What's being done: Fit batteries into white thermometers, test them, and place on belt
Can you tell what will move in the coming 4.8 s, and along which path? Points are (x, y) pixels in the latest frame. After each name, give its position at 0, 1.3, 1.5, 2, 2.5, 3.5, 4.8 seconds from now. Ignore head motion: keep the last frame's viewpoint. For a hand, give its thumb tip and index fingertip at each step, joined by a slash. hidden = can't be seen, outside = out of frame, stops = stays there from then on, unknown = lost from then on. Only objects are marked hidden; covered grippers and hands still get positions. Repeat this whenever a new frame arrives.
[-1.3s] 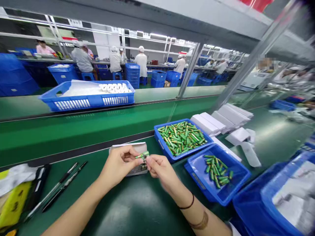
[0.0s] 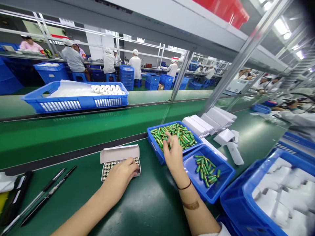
small knife with cream handle: (169, 143) (142, 164) (141, 160) (144, 159) (150, 154) (150, 154) (141, 161)
pair of green batteries: hidden (136, 154) (137, 154) (136, 157) (136, 163) hidden hidden
left hand: (135, 171)/(139, 174) (133, 153)/(135, 147) (136, 158)/(136, 151) (135, 159)/(134, 158) (137, 163)/(142, 163) (135, 165)/(137, 166) (136, 161)/(133, 156)
right hand: (165, 141)/(164, 140) (135, 163)/(139, 173) (138, 159)/(140, 169) (143, 158)/(146, 170) (139, 158)/(148, 159) (151, 154)/(145, 156) (140, 158)/(142, 169)

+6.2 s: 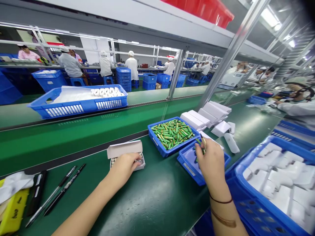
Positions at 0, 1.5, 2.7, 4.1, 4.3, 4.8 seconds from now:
small knife with cream handle: (204, 144) (152, 166) (159, 159) (193, 149) (183, 151) (166, 160)
pair of green batteries: hidden (140, 149) (153, 156) hidden hidden hidden
left hand: (138, 161)/(143, 163) (138, 145)/(139, 141) (153, 162)/(149, 160) (138, 154)/(141, 156) (137, 152)/(141, 156) (141, 159)/(142, 158)
right hand: (198, 144)/(200, 147) (149, 168)/(147, 172) (156, 157)/(158, 172) (185, 146)/(187, 147) (175, 150)/(176, 150) (159, 159)/(158, 156)

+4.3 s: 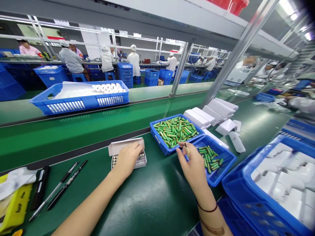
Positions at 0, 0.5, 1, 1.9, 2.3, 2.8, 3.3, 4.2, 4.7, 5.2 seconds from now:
small knife with cream handle: (187, 150) (169, 158) (156, 163) (165, 157) (170, 154) (212, 149) (182, 162) (139, 172) (138, 171) (143, 169)
pair of green batteries: hidden (140, 156) (150, 151) (150, 165) (155, 161) (204, 146) hidden hidden hidden hidden
pair of green batteries: hidden hidden hidden hidden hidden hidden hidden (121, 161) (135, 165) (135, 175)
left hand: (139, 150)/(143, 154) (143, 156)/(144, 156) (150, 151)/(149, 145) (151, 166)/(150, 164) (153, 164)/(160, 163) (139, 151)/(142, 152) (126, 150)/(128, 152) (121, 160)/(118, 154) (134, 172)/(132, 162) (134, 177)/(132, 177)
right hand: (179, 148)/(179, 149) (162, 158)/(161, 155) (152, 162)/(154, 176) (180, 146)/(175, 162) (158, 159)/(166, 160) (201, 147)/(204, 150) (173, 161)/(176, 168) (135, 175)/(140, 179) (137, 170)/(139, 184) (148, 160)/(152, 171)

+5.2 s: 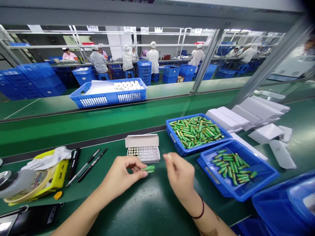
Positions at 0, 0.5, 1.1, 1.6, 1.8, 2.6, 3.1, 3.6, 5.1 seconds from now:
small knife with cream handle: (156, 165) (161, 165) (233, 157) (146, 179) (143, 179) (152, 180) (163, 178) (174, 176) (150, 172)
pair of green batteries: (148, 169) (149, 176) (225, 155) hidden hidden hidden hidden hidden hidden
pair of green batteries: hidden hidden hidden (137, 155) (135, 155) (151, 169) (152, 171) (160, 177) hidden
left hand: (146, 171)/(145, 171) (144, 182)/(150, 181) (134, 161)/(139, 161) (135, 158)/(139, 160) (135, 153)/(136, 154) (146, 169)/(145, 162) (152, 177)/(146, 174) (149, 188)/(158, 185) (134, 148)/(135, 144)
right hand: (162, 157)/(165, 168) (147, 173)/(157, 170) (225, 154)/(229, 161) (148, 181)/(144, 179) (143, 182)/(141, 181) (151, 180)/(153, 200) (161, 172)/(163, 191) (159, 175)/(166, 178) (149, 173)/(148, 180)

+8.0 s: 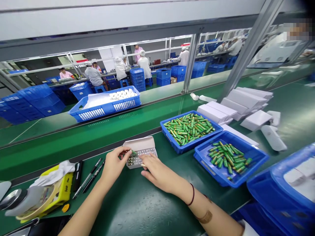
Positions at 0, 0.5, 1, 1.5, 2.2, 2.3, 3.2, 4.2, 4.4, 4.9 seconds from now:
small knife with cream handle: (144, 168) (149, 170) (153, 171) (166, 168) (225, 149) (224, 151) (149, 169) (166, 167) (170, 174) (203, 151)
pair of green batteries: (133, 154) (144, 160) (148, 168) (154, 175) (216, 148) hidden hidden hidden hidden hidden
pair of green batteries: hidden hidden hidden hidden (135, 155) (135, 155) (140, 157) (155, 173) (160, 186) hidden
left hand: (131, 152)/(132, 151) (141, 161)/(140, 155) (147, 175)/(144, 171) (148, 184)/(153, 180) (132, 157)/(136, 158) (133, 155)/(137, 157) (137, 156)/(138, 153) (148, 186)/(156, 181) (145, 179)/(150, 180) (131, 155)/(135, 154)
right hand: (143, 172)/(141, 171) (145, 170)/(150, 184) (151, 169)/(156, 184) (154, 171)/(162, 171) (215, 150)/(222, 154) (213, 151)/(221, 156) (144, 168)/(150, 180) (150, 171)/(160, 172) (157, 178)/(167, 178) (198, 153)/(199, 160)

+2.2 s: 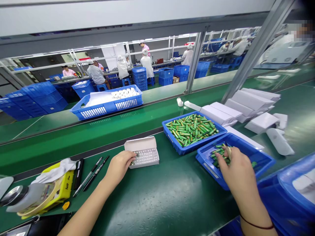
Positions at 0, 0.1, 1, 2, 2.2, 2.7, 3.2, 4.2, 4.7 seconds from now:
small knife with cream handle: (229, 152) (229, 154) (150, 169) (167, 168) (172, 175) (206, 153) (173, 160) stops
white thermometer: (180, 102) (180, 102) (180, 102) (180, 102) (180, 102) (180, 102) (180, 102) (138, 107) (112, 140)
pair of green batteries: (136, 155) (136, 155) (141, 158) (157, 175) (161, 187) hidden hidden hidden hidden
left hand: (134, 157)/(137, 158) (134, 155)/(138, 157) (138, 157)/(139, 153) (150, 187)/(158, 183) (147, 180)/(152, 181) (133, 154)/(136, 154) (135, 133)/(138, 135) (135, 102)/(132, 101) (98, 118)/(104, 112)
right hand: (219, 152)/(226, 157) (217, 154)/(225, 158) (146, 168)/(152, 181) (152, 172)/(162, 173) (159, 179)/(168, 180) (202, 155)/(202, 162) (182, 136)/(178, 133) (182, 126)/(177, 126) (177, 116)/(175, 117)

